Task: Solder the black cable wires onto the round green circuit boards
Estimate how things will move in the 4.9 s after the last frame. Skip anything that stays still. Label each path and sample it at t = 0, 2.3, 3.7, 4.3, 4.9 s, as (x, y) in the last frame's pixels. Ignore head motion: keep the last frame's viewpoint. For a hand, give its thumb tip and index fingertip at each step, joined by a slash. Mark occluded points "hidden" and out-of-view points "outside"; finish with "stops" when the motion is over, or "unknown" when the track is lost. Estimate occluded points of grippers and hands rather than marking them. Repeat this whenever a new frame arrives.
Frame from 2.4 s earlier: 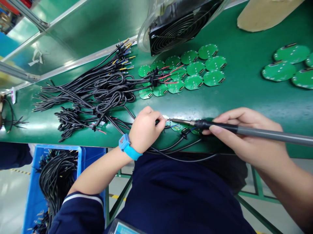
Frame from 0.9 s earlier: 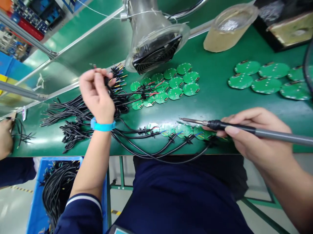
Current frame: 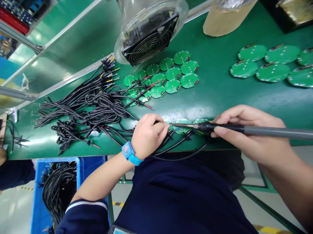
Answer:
soldering iron: (240, 129) (252, 124) (280, 138) (276, 137) (283, 135)
coiled black cable with red leads: (110, 104) (108, 109) (136, 129) stops
left hand: (169, 127)/(166, 129) (153, 109)/(154, 109) (185, 124)/(179, 130) (185, 124)/(178, 131) (181, 122)/(178, 130)
right hand: (211, 129)/(218, 126) (255, 131)/(265, 123) (244, 135)/(254, 132) (239, 135)/(249, 131) (260, 133)/(273, 128)

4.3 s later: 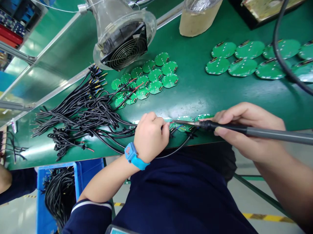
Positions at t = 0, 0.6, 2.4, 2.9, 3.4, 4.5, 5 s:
soldering iron: (241, 130) (245, 128) (292, 138) (284, 139) (292, 133) (296, 128) (281, 121)
coiled black cable with red leads: hidden (101, 108) (131, 127) (131, 128) (131, 128) (131, 128) hidden
left hand: (168, 123)/(163, 130) (165, 122)/(163, 129) (187, 120)/(180, 123) (189, 120)/(179, 124) (189, 121)/(181, 124) (188, 125)/(184, 127) (137, 90)/(137, 87)
right hand: (212, 130)/(220, 126) (227, 127)/(237, 122) (244, 131)/(258, 128) (243, 133)/(255, 129) (261, 130)/(275, 126) (268, 126)/(284, 121) (263, 121)/(283, 116)

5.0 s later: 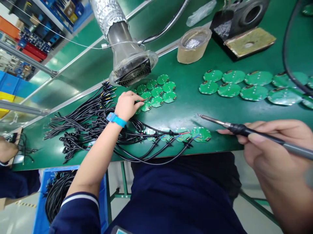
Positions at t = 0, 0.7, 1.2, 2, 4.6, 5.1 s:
soldering iron: (257, 135) (299, 157) (302, 160) (306, 156) hidden hidden
coiled black cable with red leads: (109, 112) (156, 129) (160, 128) (161, 129) hidden hidden
left hand: (142, 103)/(142, 100) (200, 129)/(194, 133) (202, 129)/(194, 133) (203, 129)/(193, 133) unknown
right hand: (243, 134)/(259, 132) (267, 149)/(286, 150) (264, 151)/(281, 151) (281, 150)/(301, 151) unknown

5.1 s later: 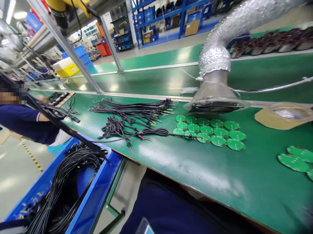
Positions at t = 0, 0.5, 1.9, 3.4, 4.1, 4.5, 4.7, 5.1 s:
soldering iron: hidden outside (304, 193) (247, 231) (239, 226) (235, 226) (226, 226) (245, 225)
bunch of black cables with soldered boards: hidden (97, 126) (89, 106) stops
round green circuit board: hidden hidden (269, 179) (276, 194) stops

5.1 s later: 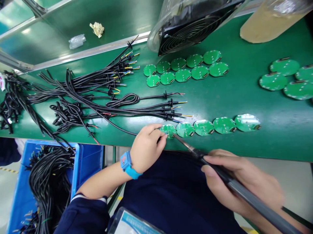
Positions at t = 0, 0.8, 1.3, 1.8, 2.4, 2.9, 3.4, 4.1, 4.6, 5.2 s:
soldering iron: (230, 182) (224, 178) (282, 166) (310, 192) (262, 196) (261, 196) (251, 195) (258, 185) (267, 187) (306, 186)
black cable with blue and yellow leads: (107, 120) (108, 119) (108, 120) (114, 123) stops
black cable with blue and yellow leads: (126, 116) (126, 116) (126, 116) (123, 113) (127, 118) (126, 118) (127, 118) (127, 118) (127, 119) (136, 120)
left hand: (165, 136)/(165, 136) (167, 134)/(164, 136) (168, 133)/(164, 134) (188, 130)/(189, 126) (187, 134)/(181, 138) (186, 134)/(178, 138) (186, 133)/(180, 138) (183, 131)/(182, 134) (180, 130)/(181, 135) (186, 115)/(182, 113)
right hand: (206, 165)/(204, 158) (197, 158)/(195, 154) (260, 157)/(261, 153) (271, 169)/(279, 170) (225, 169)/(229, 167) (225, 170)/(227, 167) (217, 166)/(220, 164) (222, 161)/(227, 158) (229, 164)/(231, 157) (266, 164)/(278, 162)

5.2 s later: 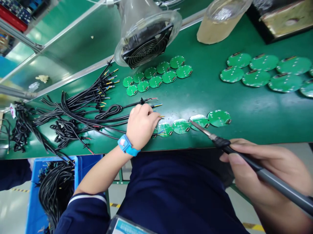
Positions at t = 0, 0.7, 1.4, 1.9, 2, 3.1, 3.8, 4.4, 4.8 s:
soldering iron: (254, 168) (265, 180) (252, 183) (251, 183) (258, 181) (249, 174) (244, 174) (266, 178) (284, 182)
black cable with blue and yellow leads: (113, 124) (121, 126) (123, 125) (123, 125) (123, 125) (124, 125) (125, 125) (122, 125) (122, 125)
left hand: (161, 118)/(158, 117) (175, 130)/(176, 129) (179, 133)/(177, 135) (179, 133)/(176, 135) (179, 132)/(176, 135) (178, 129)/(175, 133) (177, 127)/(175, 132) (170, 118)/(167, 120) (160, 105)/(160, 104)
right hand: (226, 152)/(233, 150) (231, 163)/(235, 157) (218, 161)/(216, 159) (219, 163)/(220, 158) (226, 164)/(225, 156) (215, 155)/(216, 149) (209, 154)/(208, 152) unknown

